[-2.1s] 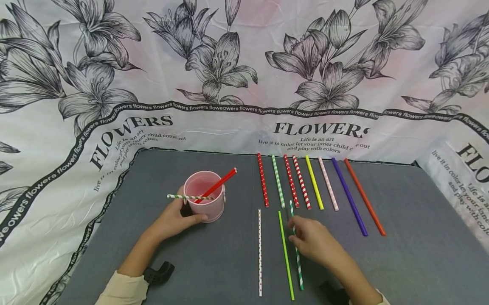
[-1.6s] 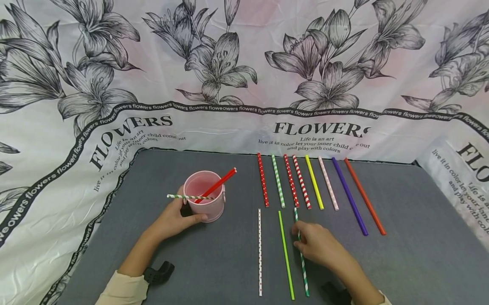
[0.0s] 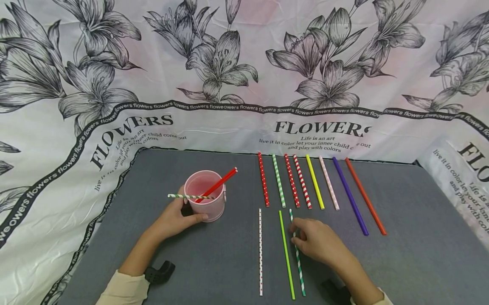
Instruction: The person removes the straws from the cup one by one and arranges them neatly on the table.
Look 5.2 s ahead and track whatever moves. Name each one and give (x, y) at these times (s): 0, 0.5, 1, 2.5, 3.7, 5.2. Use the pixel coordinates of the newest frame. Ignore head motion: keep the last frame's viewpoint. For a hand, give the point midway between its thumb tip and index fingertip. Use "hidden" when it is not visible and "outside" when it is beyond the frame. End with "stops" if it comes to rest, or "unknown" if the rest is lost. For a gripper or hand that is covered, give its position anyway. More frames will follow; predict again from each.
teal and white striped straw: (297, 252) (297, 253) (308, 253) (300, 244) stops
green and white striped straw: (192, 197) (192, 197) (192, 197) (192, 197) (189, 197) (204, 197)
right hand: (294, 236) (294, 240) (305, 241) (260, 223) (198, 203) (206, 199)

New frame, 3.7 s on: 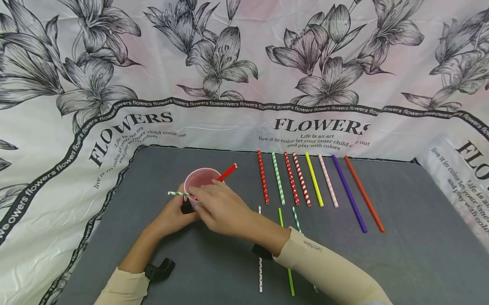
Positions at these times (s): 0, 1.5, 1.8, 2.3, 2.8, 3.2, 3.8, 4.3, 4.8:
green and white striped straw: (189, 195) (204, 194) (204, 197) (215, 209) (233, 217) (258, 225) (296, 236) (318, 248) (322, 251)
right hand: (198, 200) (206, 196) (207, 198) (211, 206) (232, 210) (254, 218) (289, 228) (310, 236) (316, 240)

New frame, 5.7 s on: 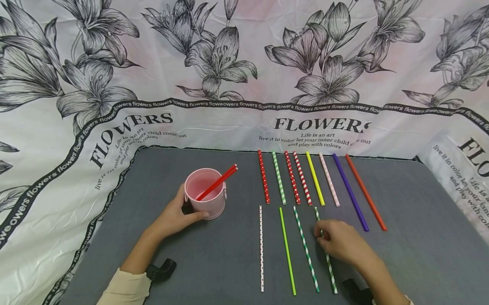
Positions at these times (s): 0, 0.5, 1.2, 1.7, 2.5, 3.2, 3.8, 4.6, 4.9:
green and white striped straw: (325, 250) (329, 245) (334, 244) (324, 253) stops
right hand: (319, 239) (321, 241) (325, 234) (318, 236) (318, 235) (293, 212) (241, 182) (225, 182) (227, 182)

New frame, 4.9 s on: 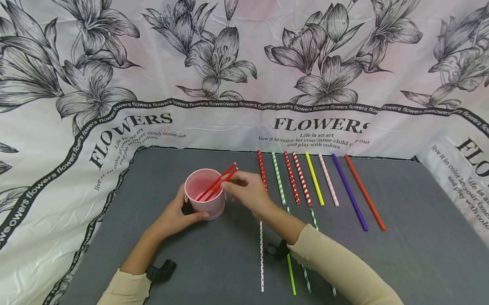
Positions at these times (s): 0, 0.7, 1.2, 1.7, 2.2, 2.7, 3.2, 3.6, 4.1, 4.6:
plain red straw: (222, 184) (237, 168) (263, 178) (280, 196) (304, 210) (325, 224) (332, 241) (342, 254) stops
right hand: (227, 182) (253, 161) (276, 158) (280, 170) (299, 182) (317, 198) (323, 217) (331, 227) stops

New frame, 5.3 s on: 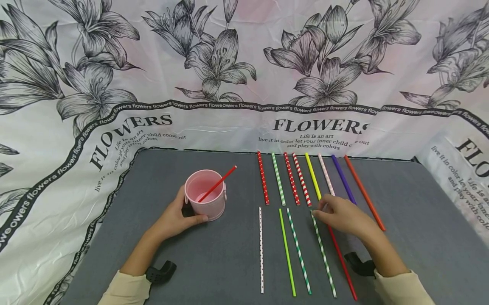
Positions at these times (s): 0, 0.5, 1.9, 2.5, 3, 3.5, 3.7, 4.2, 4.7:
plain red straw: (218, 184) (218, 184) (237, 168) (259, 173) (274, 188) (303, 211) (313, 219) (343, 241) (356, 255)
right hand: (317, 212) (268, 189) (244, 156) (258, 159) (270, 174) (295, 192) (306, 200) (334, 222) (346, 236)

